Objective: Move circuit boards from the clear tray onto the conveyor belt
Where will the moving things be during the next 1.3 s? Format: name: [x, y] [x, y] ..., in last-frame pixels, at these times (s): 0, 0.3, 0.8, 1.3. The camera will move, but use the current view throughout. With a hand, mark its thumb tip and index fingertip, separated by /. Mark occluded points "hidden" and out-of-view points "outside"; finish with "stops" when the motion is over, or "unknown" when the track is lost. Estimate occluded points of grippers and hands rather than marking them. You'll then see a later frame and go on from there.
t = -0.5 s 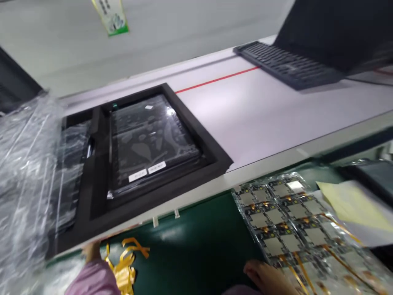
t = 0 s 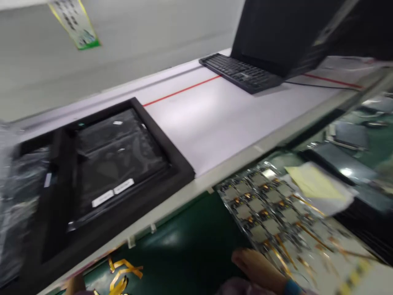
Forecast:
circuit board with orange ribbon cable: hidden hidden [276, 269] [349, 245]
right hand: [237, 257]/[234, 266] [235, 269]/[232, 272] [295, 268]/[290, 258] [366, 242]/[358, 243]

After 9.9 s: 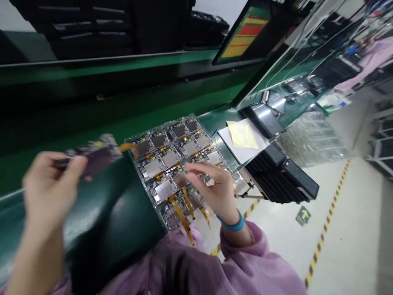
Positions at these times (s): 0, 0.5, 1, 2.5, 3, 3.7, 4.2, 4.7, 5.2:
circuit board with orange ribbon cable: [95, 157] [203, 198] [175, 213] [177, 216] stops
circuit board with orange ribbon cable: hidden hidden hidden [14, 151] [181, 219] [200, 200] [199, 198] [196, 200] [192, 202]
left hand: [81, 159]/[69, 160] [169, 200]/[162, 198] [109, 200]/[110, 202] [6, 145]/outside [169, 221]/[161, 221] [161, 221]/[157, 228] stops
right hand: [189, 173]/[184, 168] [219, 188]/[220, 197] [183, 202]/[196, 214] unknown

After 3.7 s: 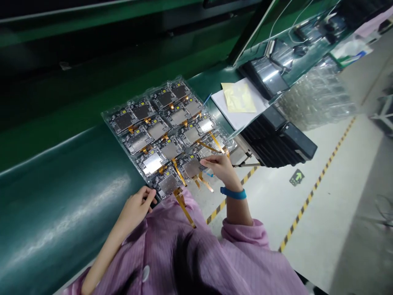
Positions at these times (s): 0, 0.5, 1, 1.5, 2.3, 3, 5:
circuit board with orange ribbon cable: hidden hidden hidden hidden hidden outside [13, 115]
left hand: [156, 191]/[154, 198] [156, 190]/[153, 199] [156, 191]/[153, 199] [156, 191]/[153, 199] [170, 176]/[172, 161] [166, 168]/[169, 162] [10, 115]/[17, 125]
right hand: [200, 161]/[202, 166] [201, 159]/[204, 165] [198, 162]/[199, 166] [195, 164]/[200, 167] [178, 159]/[172, 155] [171, 159]/[164, 149] [221, 153]/[224, 149]

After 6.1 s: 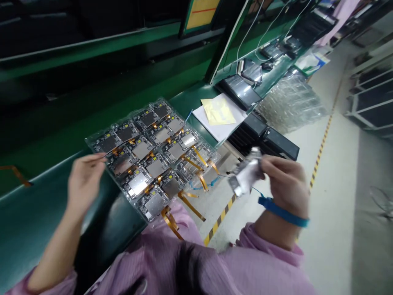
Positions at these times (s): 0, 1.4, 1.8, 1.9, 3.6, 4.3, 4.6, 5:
circuit board with orange ribbon cable: [247, 175] [192, 165] stops
circuit board with orange ribbon cable: hidden [3, 160] [147, 180] [171, 183] hidden hidden hidden hidden
left hand: [102, 161]/[98, 156] [8, 159]/outside [136, 185]/[131, 181] [169, 190]/[166, 183] unknown

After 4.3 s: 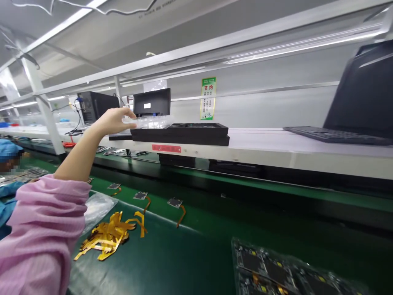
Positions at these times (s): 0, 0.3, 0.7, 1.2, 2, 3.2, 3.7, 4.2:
clear plastic tray: [149, 121] [141, 111] outside outside outside outside outside outside
left hand: [136, 125]/[134, 118] [142, 121]/[130, 106] unknown

